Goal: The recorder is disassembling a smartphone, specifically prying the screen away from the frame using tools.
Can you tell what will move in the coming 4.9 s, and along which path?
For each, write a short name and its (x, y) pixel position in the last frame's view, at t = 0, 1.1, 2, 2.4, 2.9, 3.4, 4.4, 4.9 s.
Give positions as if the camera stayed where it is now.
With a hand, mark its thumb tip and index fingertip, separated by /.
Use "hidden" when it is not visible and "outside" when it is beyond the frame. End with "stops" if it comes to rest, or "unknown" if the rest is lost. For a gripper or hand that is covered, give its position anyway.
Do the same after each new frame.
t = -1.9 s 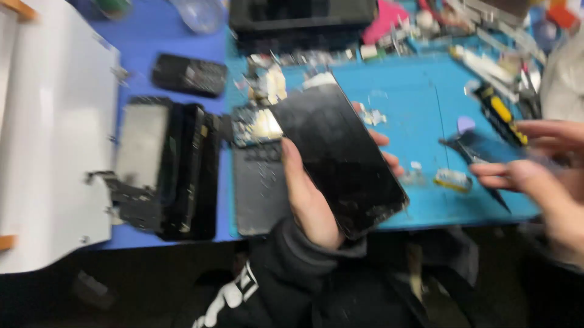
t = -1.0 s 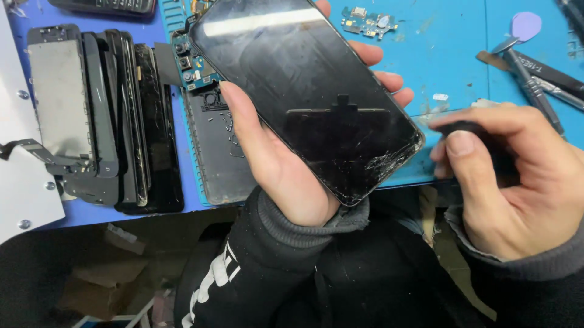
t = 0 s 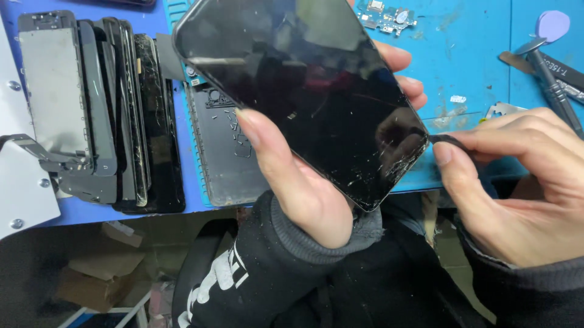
black smartphone with cracked screen: (306, 84) (305, 89) (335, 112) (325, 95) (318, 100) (326, 95) (311, 81) (306, 84)
thin dark translucent plastic pry card: (470, 150) (471, 150) (473, 159) (469, 135) (468, 138) (474, 140) (477, 142) (465, 148)
left hand: (228, 136)/(359, 92) (224, 132)/(346, 59) (251, 119)/(356, 35) (239, 106)/(337, 12) (228, 121)/(330, 15) (235, 110)/(344, 6) (221, 99)/(325, 29) (228, 125)/(326, 49)
right hand: (444, 147)/(458, 144) (436, 138)/(453, 140) (438, 145)/(453, 139) (431, 125)/(442, 120) (426, 127)/(436, 121) (430, 127)/(442, 122) (442, 132)/(442, 121) (427, 132)/(443, 128)

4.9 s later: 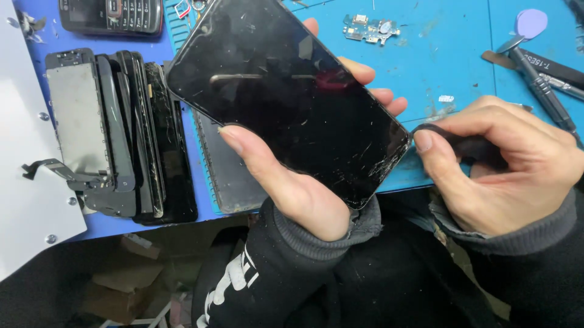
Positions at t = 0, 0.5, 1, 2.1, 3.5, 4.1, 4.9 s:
black smartphone with cracked screen: (292, 94) (297, 100) (303, 100) (309, 96) (294, 100) (285, 115) (287, 121)
thin dark translucent plastic pry card: (462, 145) (463, 145) (463, 147) (464, 146) (466, 151) (455, 155) (458, 162)
left hand: (217, 141)/(310, 57) (224, 154)/(323, 63) (229, 150)/(339, 74) (243, 134)/(351, 85) (218, 137)/(302, 59) (217, 205)/(306, 79) (206, 201)/(319, 79)
right hand: (421, 131)/(437, 126) (423, 130)/(437, 130) (424, 134)/(433, 132) (432, 133)/(439, 130) (430, 131)/(442, 129) (417, 135)/(434, 130) (424, 146)/(441, 136)

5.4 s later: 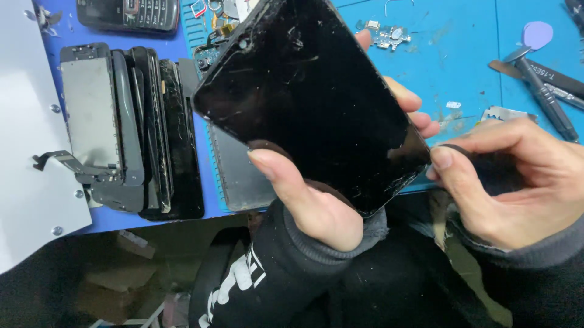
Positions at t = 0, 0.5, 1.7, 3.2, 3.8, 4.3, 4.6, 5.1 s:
black smartphone with cracked screen: (313, 105) (320, 100) (324, 100) (340, 97) (343, 104) (342, 101) (345, 98) (358, 106)
thin dark translucent plastic pry card: (480, 166) (477, 162) (485, 158) (472, 167) (475, 162) (480, 158) (476, 164) (480, 150)
left hand: (240, 168)/(352, 78) (246, 142)/(359, 67) (244, 122)/(351, 59) (274, 112)/(380, 84) (269, 117)/(376, 80) (263, 112)/(374, 73) (275, 106)/(397, 109) (288, 113)/(400, 93)
right hand: (440, 142)/(454, 146) (439, 149)/(454, 143) (445, 148)/(448, 144) (434, 146)/(440, 139) (438, 137)/(444, 135) (440, 144)/(444, 138) (438, 139)/(450, 139) (445, 130)/(458, 136)

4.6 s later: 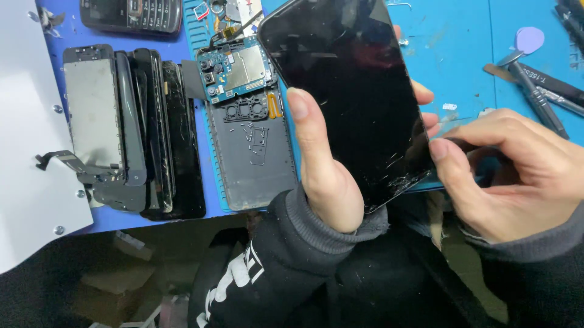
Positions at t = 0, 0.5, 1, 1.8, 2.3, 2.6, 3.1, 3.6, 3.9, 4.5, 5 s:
black smartphone with cracked screen: (350, 94) (364, 101) (336, 100) (323, 93) (332, 107) (360, 135) (332, 113) (324, 105) (324, 100) (327, 100) (342, 100)
thin dark translucent plastic pry card: (474, 159) (478, 145) (548, 114) (484, 158) (471, 162) (456, 173) (464, 162) (472, 161) (477, 162) (475, 155) (464, 159)
left hand: (284, 100)/(399, 105) (297, 106)/(402, 90) (253, 107)/(354, 53) (252, 126)/(343, 58) (294, 190)/(414, 140) (345, 230)/(407, 158) (294, 203)/(416, 156) (260, 159)/(360, 77) (253, 139)/(351, 73) (267, 132)/(379, 99) (289, 134)/(392, 107)
right hand: (437, 136)/(449, 136) (444, 127)/(456, 133) (521, 103)/(514, 72) (447, 141)/(463, 143) (435, 144)/(454, 144) (421, 158)/(439, 154) (431, 141)/(445, 142) (434, 142)/(447, 133) (435, 143)/(446, 134) (444, 148)/(443, 137) (428, 147)/(428, 134)

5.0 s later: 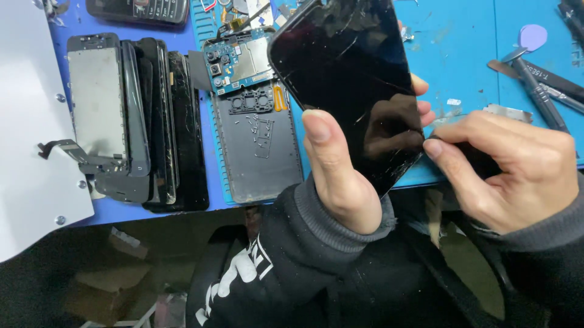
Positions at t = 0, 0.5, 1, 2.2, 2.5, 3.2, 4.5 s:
black smartphone with cracked screen: (351, 91) (361, 89) (368, 89) (367, 89) (370, 91) (377, 90) (375, 133)
thin dark translucent plastic pry card: (469, 154) (471, 154) (474, 154) (479, 151) (480, 147) (484, 133) (460, 142)
left hand: (300, 123)/(398, 101) (311, 120)/(409, 117) (321, 108)/(412, 120) (306, 96)/(407, 93) (312, 90)/(405, 85) (325, 86)/(425, 106) (288, 62)/(373, 6)
right hand: (432, 142)/(433, 129) (431, 145)/(434, 128) (434, 144)/(436, 135) (440, 139)/(444, 135) (440, 134)/(443, 130) (443, 111)/(447, 112) (426, 142)/(429, 130)

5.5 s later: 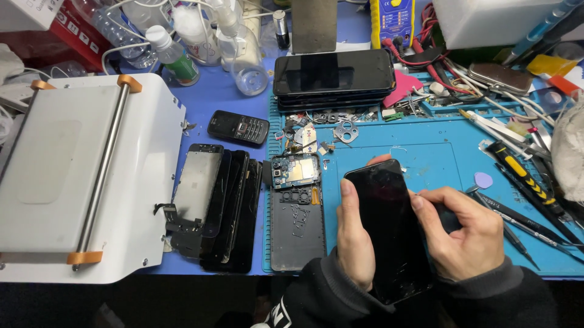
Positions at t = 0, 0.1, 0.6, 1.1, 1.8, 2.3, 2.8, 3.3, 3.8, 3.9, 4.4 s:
black smartphone with cracked screen: (389, 231) (387, 228) (376, 214) (378, 215) (379, 214) (380, 222) (378, 223) (368, 218) (363, 216) (366, 217) (363, 207)
thin dark translucent plastic pry card: (443, 214) (441, 213) (429, 204) (437, 206) (436, 216) (446, 257) (443, 252) (465, 247) (471, 247) (469, 245) (465, 240)
left hand: (342, 181)/(386, 159) (343, 180)/(387, 158) (328, 175)/(376, 156) (334, 179)/(377, 165) (333, 180)/(378, 163) (328, 176)/(373, 151) (325, 177)/(373, 151) (305, 185)/(349, 152) (306, 190)/(366, 173) (311, 192)/(371, 175) (315, 198)/(380, 184)
right hand: (418, 201)/(420, 196) (417, 197)/(420, 194) (437, 186)/(425, 185) (412, 195)/(412, 187) (412, 203)/(416, 202) (425, 249)/(427, 238) (419, 243)/(424, 239) (440, 227)/(439, 216) (446, 234)/(443, 220) (443, 232)/(441, 209) (442, 226)/(445, 219)

